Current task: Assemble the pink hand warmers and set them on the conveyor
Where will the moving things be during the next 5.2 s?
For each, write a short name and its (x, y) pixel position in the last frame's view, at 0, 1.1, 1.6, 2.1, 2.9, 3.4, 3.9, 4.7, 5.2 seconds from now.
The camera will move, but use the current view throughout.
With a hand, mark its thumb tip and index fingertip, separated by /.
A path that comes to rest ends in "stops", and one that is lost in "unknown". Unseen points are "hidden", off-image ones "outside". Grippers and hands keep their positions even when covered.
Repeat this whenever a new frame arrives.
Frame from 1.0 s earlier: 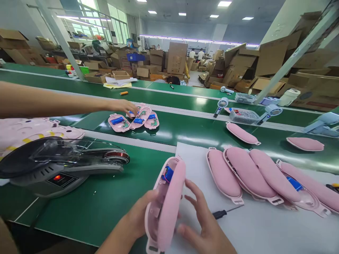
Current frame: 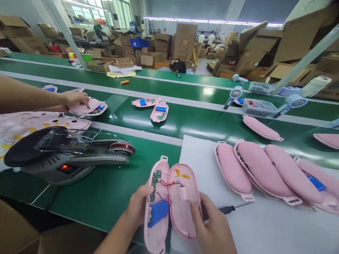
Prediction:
pink hand warmer: (171, 203) (177, 217) (174, 221) (171, 221) (174, 218) (170, 214) (172, 214) (173, 216) (173, 219)
black-handled screwdriver: (230, 209) (230, 209) (230, 209) (230, 209) (212, 227) (180, 216) (177, 218) (175, 224) (176, 233)
left hand: (157, 188)/(172, 176) (165, 208)/(165, 173) (163, 196)/(154, 172) (163, 199)/(155, 174) (162, 197)/(159, 172) (161, 199)/(160, 172) (161, 199)/(161, 174) stops
right hand: (191, 201)/(188, 200) (198, 205)/(192, 186) (193, 208)/(188, 190) (187, 225)/(183, 195) (219, 235)/(220, 227) (175, 218)/(180, 222) (174, 218)/(173, 228) (173, 224)/(168, 223) (174, 232)/(171, 234)

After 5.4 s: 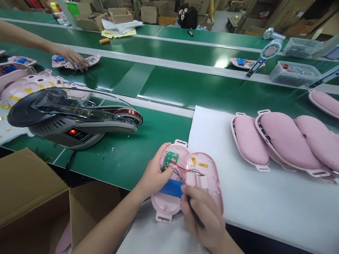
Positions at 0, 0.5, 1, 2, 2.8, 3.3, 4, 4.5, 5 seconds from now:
pink hand warmer: (184, 182) (185, 183) (185, 182) (179, 190) (184, 195) (187, 198) (190, 202) (190, 205) (187, 211)
black-handled screwdriver: (190, 201) (232, 168) (223, 172) (229, 157) stops
left hand: (171, 166)/(172, 144) (171, 164)/(168, 144) (172, 162)/(175, 165) (175, 162)/(173, 142) (181, 155)/(183, 146) (182, 155)/(186, 155) (182, 159)/(189, 155) (181, 160)/(187, 161) (181, 167)/(192, 160)
right hand: (188, 205)/(185, 211) (233, 180)/(234, 178) (212, 180)/(214, 183) (201, 185)/(202, 171) (206, 190)/(202, 175) (211, 190)/(205, 175) (216, 196)/(211, 179) (215, 202)/(209, 184) (204, 210)/(202, 188)

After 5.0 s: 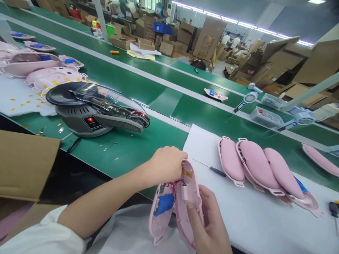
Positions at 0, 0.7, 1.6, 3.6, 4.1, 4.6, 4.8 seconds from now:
pink hand warmer: (175, 202) (169, 199) (167, 198) (180, 180) (190, 179) (174, 168) (179, 169)
left hand: (176, 165)/(184, 164) (178, 155)/(176, 155) (176, 155)/(178, 160) (195, 140)/(182, 152) unknown
right hand: (190, 197)/(190, 186) (178, 196)/(178, 182) (177, 201)/(179, 177) (206, 131)/(187, 163) (215, 177)/(189, 184) (192, 164)/(193, 150) (199, 174)/(198, 168)

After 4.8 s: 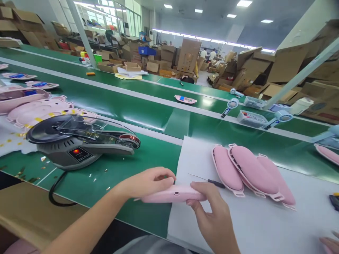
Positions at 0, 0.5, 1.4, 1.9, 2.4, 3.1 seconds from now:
pink hand warmer: (174, 194) (179, 186) (177, 181) (176, 182) (176, 183) (177, 185)
left hand: (175, 184)/(177, 187) (168, 187)/(176, 184) (166, 184)/(173, 180) (166, 187)/(170, 176) (167, 185)/(172, 180) (174, 190)/(176, 180)
right hand: (195, 196)/(193, 190) (192, 192)/(185, 183) (188, 186)/(180, 179) (184, 189)/(183, 174) (186, 186)/(181, 180) (192, 194)/(189, 184)

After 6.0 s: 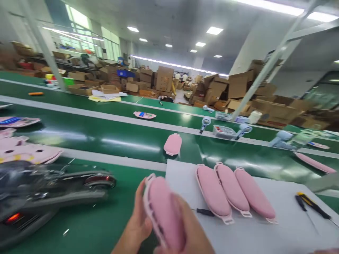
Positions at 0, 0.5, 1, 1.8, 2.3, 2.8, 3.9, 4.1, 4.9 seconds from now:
pink hand warmer: (164, 213) (153, 252) outside outside outside outside outside outside outside
left hand: (144, 213)/(147, 183) (132, 204)/(157, 208) (140, 210)/(166, 224) (141, 212)/(169, 227) (147, 223)/(170, 229) (153, 231)/(166, 212) (150, 217)/(177, 223) (145, 219)/(174, 224) (144, 213)/(167, 218)
right hand: (169, 234)/(179, 194) (184, 227)/(173, 226) (174, 253)/(162, 243) (175, 245)/(168, 251) (166, 242)/outside outside (191, 238)/(184, 231) (210, 225)/(202, 215) (212, 219)/(211, 218)

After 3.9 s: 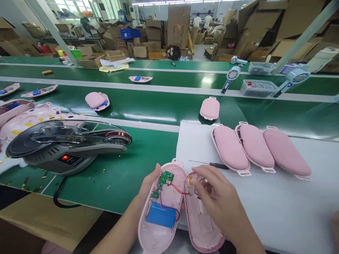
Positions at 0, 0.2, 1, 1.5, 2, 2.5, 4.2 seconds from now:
black-handled screwdriver: (214, 164) (214, 164) (218, 164) (207, 210) (182, 201) (180, 199) (223, 165)
pink hand warmer: (181, 210) (177, 210) (170, 207) (168, 204) (166, 203) (167, 202) (171, 203)
left hand: (160, 163)/(186, 170) (156, 164)/(183, 170) (154, 160)/(177, 166) (153, 159)/(178, 170) (154, 159)/(175, 175) (154, 159)/(174, 174) (155, 160)/(178, 170)
right hand: (198, 179)/(191, 175) (220, 173)/(213, 165) (223, 170)/(222, 169) (208, 216)/(207, 207) (178, 205)/(178, 199) (176, 201)/(175, 197) (209, 182)/(204, 174)

